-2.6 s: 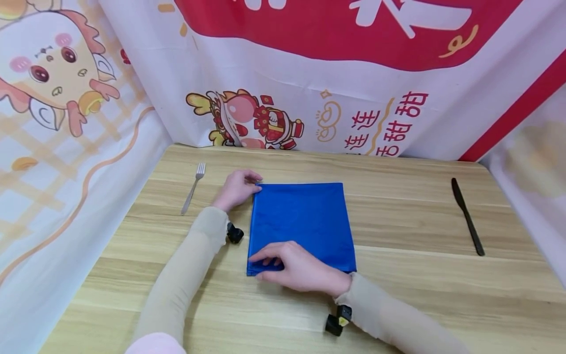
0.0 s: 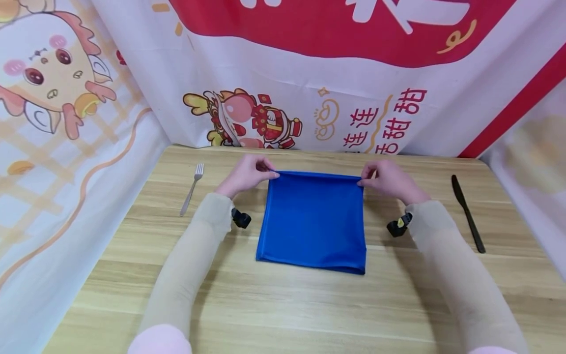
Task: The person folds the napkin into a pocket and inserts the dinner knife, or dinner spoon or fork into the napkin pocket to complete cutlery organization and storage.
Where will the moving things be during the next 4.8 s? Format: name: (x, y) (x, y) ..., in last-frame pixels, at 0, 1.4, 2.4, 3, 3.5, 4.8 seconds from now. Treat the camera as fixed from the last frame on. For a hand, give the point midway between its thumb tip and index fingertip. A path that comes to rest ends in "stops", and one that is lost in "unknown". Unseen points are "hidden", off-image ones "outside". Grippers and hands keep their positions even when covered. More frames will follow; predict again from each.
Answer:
blue cloth napkin: (314, 220) (310, 208) stops
left hand: (272, 172) (272, 208) (266, 236) (266, 237) stops
right hand: (356, 182) (347, 204) (342, 241) (352, 244) (351, 245) (353, 250)

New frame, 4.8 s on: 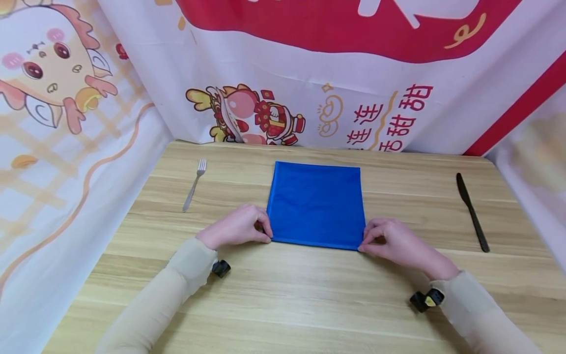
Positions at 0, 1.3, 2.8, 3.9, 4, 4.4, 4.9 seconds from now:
blue cloth napkin: (317, 205) (316, 205) (317, 206) (317, 206) (316, 206) (324, 210) (332, 217)
left hand: (267, 238) (269, 192) (273, 164) (278, 162) (278, 162) (278, 167) (275, 184)
right hand: (356, 248) (361, 225) (360, 241) (360, 244) (360, 244) (372, 237) (388, 229)

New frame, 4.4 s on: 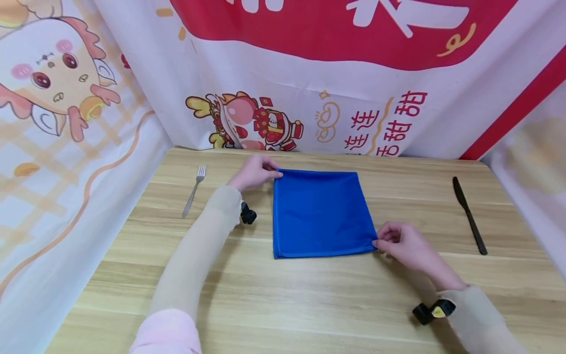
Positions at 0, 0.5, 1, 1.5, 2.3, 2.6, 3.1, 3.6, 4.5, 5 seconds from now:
blue cloth napkin: (322, 213) (330, 221) (336, 224) (333, 221) (327, 213) stops
left hand: (277, 172) (274, 188) (274, 207) (270, 228) (275, 245) (273, 237) (283, 209) (313, 212) (354, 246) (354, 248)
right hand: (370, 240) (386, 232) (390, 213) (378, 191) (356, 169) (356, 167) (366, 157) (375, 180) (378, 230) (375, 244)

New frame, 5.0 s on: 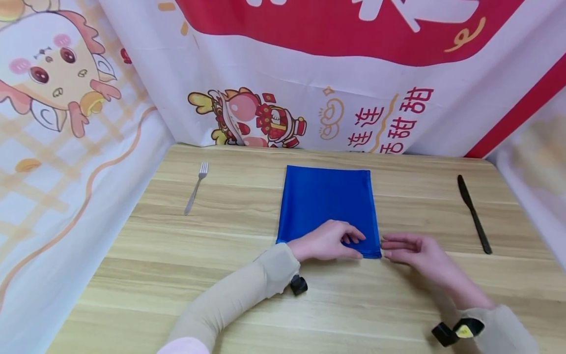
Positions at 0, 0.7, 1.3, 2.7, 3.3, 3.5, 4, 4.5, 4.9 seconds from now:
left hand: (358, 247) (360, 244) (360, 239) (339, 210) (316, 191) (310, 184) (297, 167) (292, 157) (286, 160)
right hand: (379, 242) (367, 237) (365, 234) (367, 235) (373, 233) (375, 235) (375, 241) stops

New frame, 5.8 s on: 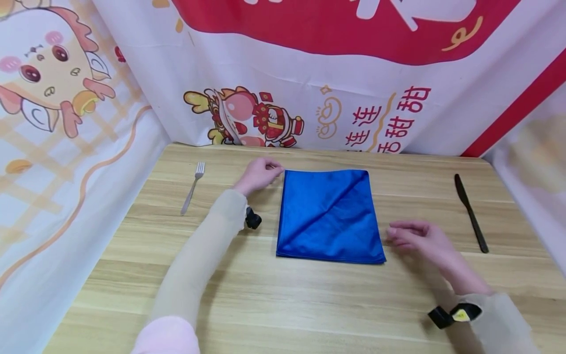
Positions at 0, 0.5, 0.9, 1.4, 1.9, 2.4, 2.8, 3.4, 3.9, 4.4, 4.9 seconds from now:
left hand: (278, 168) (278, 188) (275, 219) (274, 248) (272, 252) (272, 254) (271, 255) (269, 254) (267, 202) (274, 171) (286, 175)
right hand: (387, 225) (392, 189) (386, 170) (370, 164) (360, 171) (360, 173) (363, 174) (364, 173) (368, 162) (335, 189) (297, 226)

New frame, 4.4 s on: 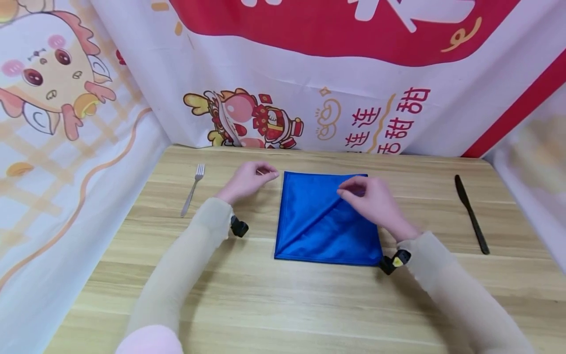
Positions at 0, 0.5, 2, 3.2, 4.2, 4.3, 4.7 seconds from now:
left hand: (273, 173) (286, 177) (283, 175) (286, 176) (286, 168) (287, 167) (287, 162)
right hand: (334, 190) (296, 228) (267, 253) (270, 260) (282, 251) (285, 250) (294, 251)

